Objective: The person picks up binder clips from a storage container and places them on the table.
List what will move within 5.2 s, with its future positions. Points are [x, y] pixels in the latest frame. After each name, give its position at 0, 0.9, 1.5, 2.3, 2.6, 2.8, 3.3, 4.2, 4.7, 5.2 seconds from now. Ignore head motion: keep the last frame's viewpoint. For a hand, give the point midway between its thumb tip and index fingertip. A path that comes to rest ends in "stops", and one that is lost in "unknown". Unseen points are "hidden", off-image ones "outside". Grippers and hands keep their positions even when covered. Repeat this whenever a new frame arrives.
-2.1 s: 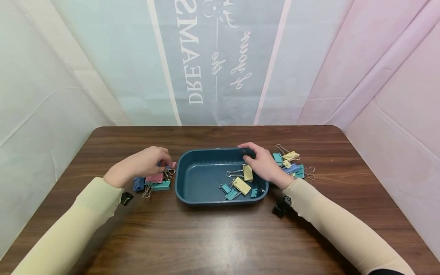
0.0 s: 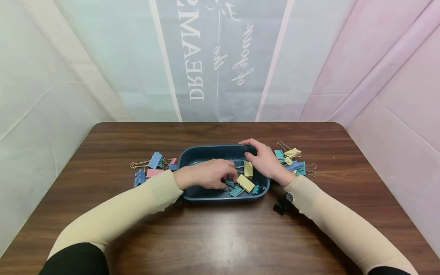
small teal binder clip: [230, 183] [224, 181] [185, 172] [157, 175] stops
large yellow binder clip: [245, 183] [245, 183] [245, 183] [245, 183] [245, 183] [245, 183] [245, 183] [245, 183] [244, 179] [240, 174]
left hand: [236, 187] [228, 183] [188, 176] [160, 180] [159, 177] [164, 173] [208, 183] [240, 192] [241, 191] [238, 188]

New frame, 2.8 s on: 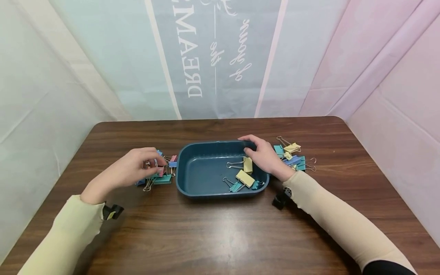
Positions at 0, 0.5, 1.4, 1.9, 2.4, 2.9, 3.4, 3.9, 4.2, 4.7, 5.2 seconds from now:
large yellow binder clip: [245, 179] [245, 179] [245, 179] [243, 175] [240, 170] [239, 169] [236, 165] [206, 150] [173, 151] [159, 163] [171, 165]
medium teal binder clip: [236, 187] [236, 187] [236, 187] [236, 187] [232, 180] [229, 181] stops
left hand: [163, 171] [207, 179] [240, 188] [240, 187] [237, 185] [235, 176] [232, 165] [200, 153] [163, 152] [149, 161] [154, 163]

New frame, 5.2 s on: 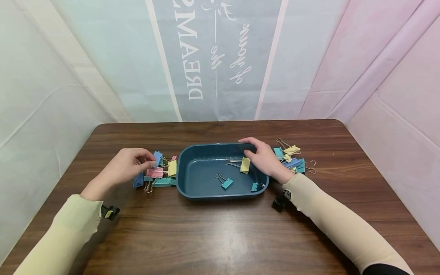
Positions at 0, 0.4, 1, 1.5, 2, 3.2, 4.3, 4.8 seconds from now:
medium teal binder clip: [227, 183] [227, 183] [227, 183] [227, 183] [227, 184] [227, 176] [159, 156] [147, 167]
left hand: [155, 164] [161, 161] [209, 168] [232, 181] [233, 187] [233, 179] [162, 157] [149, 167]

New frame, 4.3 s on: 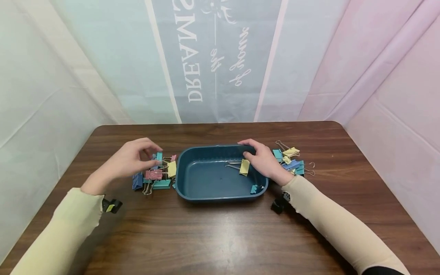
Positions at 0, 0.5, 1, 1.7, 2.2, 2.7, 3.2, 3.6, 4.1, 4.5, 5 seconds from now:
medium teal binder clip: [159, 158] [146, 169] [145, 168] [145, 168] [145, 168] [145, 168] [145, 168] [145, 168] [145, 168] hidden hidden
large yellow binder clip: [245, 167] [245, 167] [245, 167] [245, 167] [245, 167] [244, 168] [241, 173] [239, 174] [239, 177] [235, 163] [204, 155]
left hand: [162, 159] [149, 169] [151, 159] [224, 143] [243, 157] [244, 171] [240, 181] [239, 180] [240, 181] [236, 170] [204, 161]

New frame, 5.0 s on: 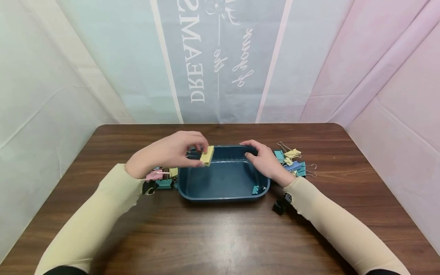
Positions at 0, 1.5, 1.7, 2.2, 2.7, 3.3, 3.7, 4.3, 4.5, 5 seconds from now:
large yellow binder clip: [207, 155] [166, 166] stops
small teal binder clip: [256, 190] [256, 190] [256, 190] [256, 190] [256, 190] [256, 190] [253, 190] [242, 180] [236, 170] [183, 155]
left hand: [207, 161] [169, 166] [179, 162] [223, 159] [251, 170] [259, 193] [258, 194] [248, 184] [240, 172] [187, 158]

